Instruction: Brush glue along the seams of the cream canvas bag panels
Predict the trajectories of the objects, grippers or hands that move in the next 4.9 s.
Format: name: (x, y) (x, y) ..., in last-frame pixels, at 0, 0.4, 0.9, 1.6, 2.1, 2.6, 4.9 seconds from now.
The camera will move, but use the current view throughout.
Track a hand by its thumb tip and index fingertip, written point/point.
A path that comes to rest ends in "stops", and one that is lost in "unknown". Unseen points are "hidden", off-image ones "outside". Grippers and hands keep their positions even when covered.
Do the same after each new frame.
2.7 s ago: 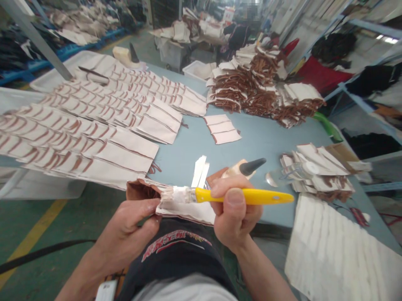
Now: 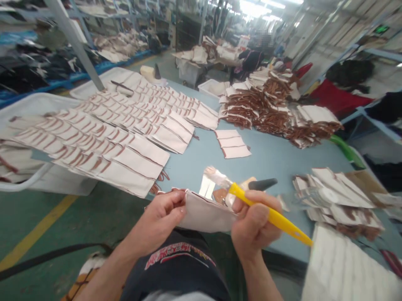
yellow-handled glue brush: (254, 205) (260, 204) (229, 190) (194, 174) (197, 177) (218, 188) hidden
cream canvas bag panel with brown trim: (204, 212) (182, 190) (175, 151) (141, 172) (143, 175) (143, 172) (142, 161)
left hand: (189, 209)/(193, 214) (175, 189)/(180, 196) (158, 154)/(167, 157) (106, 183)/(121, 178) (125, 165)/(122, 162) (133, 155)/(127, 155) (223, 132)/(220, 130)
right hand: (254, 201)/(239, 197) (265, 207)/(254, 199) unknown

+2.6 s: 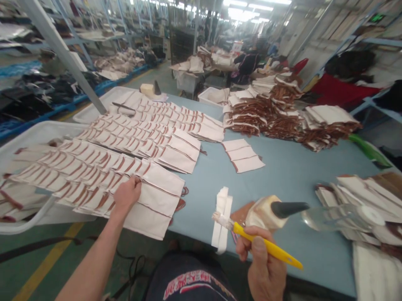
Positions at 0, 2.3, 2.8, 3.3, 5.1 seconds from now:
yellow-handled glue brush: (255, 241) hidden (294, 253) (270, 255) hidden
cream canvas bag panel with brown trim: (155, 201) (154, 192) stops
cream canvas bag panel with brown trim: (242, 156) (250, 166) (284, 259) (222, 273) hidden
left hand: (143, 184)/(137, 184) (242, 155)/(238, 152) (247, 232)/(220, 213) (190, 255)/(186, 249) outside

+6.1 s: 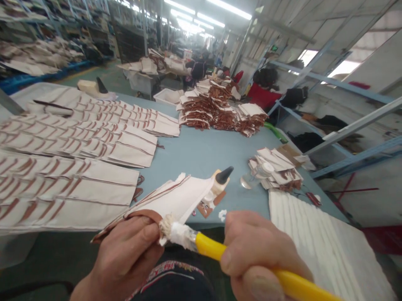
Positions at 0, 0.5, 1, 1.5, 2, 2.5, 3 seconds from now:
yellow-handled glue brush: hidden (222, 269) (228, 213) (222, 195) (235, 227) (209, 175) (196, 176)
cream canvas bag panel with brown trim: (170, 203) (172, 207) (178, 213) (186, 228) (187, 232) (173, 231) (174, 231)
left hand: (152, 230)/(161, 245) (151, 229)/(158, 247) (159, 233)/(159, 258) (154, 233)/(162, 244) (162, 232)/(176, 232) (158, 265)/(176, 282) (158, 265)/(163, 246)

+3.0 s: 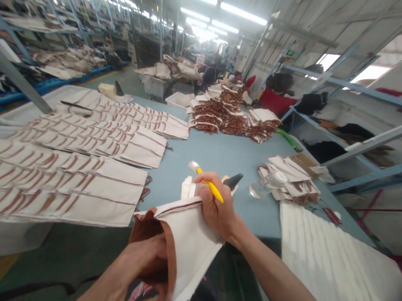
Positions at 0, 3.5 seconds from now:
yellow-handled glue brush: (207, 182) (249, 243)
cream canvas bag panel with brown trim: (182, 238) (181, 197)
left hand: (165, 273)/(170, 252) (165, 237)/(169, 252)
right hand: (198, 187)/(192, 186) (269, 228)/(246, 244)

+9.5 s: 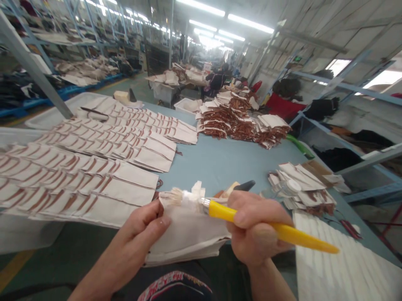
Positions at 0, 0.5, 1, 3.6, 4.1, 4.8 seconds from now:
yellow-handled glue brush: hidden (248, 208) (268, 233) (252, 268) (269, 261) (286, 244)
cream canvas bag panel with brown trim: (187, 230) (191, 231) (185, 204) (189, 229) (185, 224) (182, 206)
left hand: (170, 213)/(179, 216) (174, 222)/(183, 225) (170, 222)/(177, 241) (177, 228)/(174, 215) (172, 216)/(175, 209) (169, 233)/(184, 239)

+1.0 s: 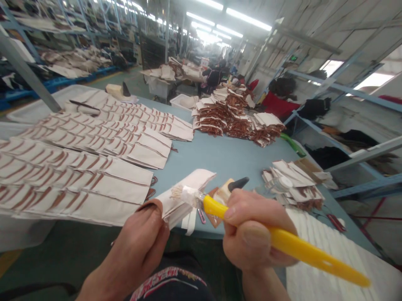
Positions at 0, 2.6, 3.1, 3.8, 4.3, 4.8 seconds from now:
yellow-handled glue brush: (258, 229) (240, 264) (258, 256) (274, 239) (233, 246) (272, 206)
cream canvas bag panel with brown trim: (177, 201) (182, 226) (177, 221) (174, 203) (173, 195) (158, 193)
left hand: (162, 219)/(168, 238) (168, 224)/(166, 212) (164, 213)/(168, 206) (161, 230)/(175, 236) (161, 225)/(169, 237) (145, 175)/(139, 183)
right hand: (240, 221)/(217, 222) (243, 287)/(211, 260) (245, 257)/(231, 250) (258, 235)/(234, 238) (223, 251)/(213, 257) (272, 194)/(269, 207)

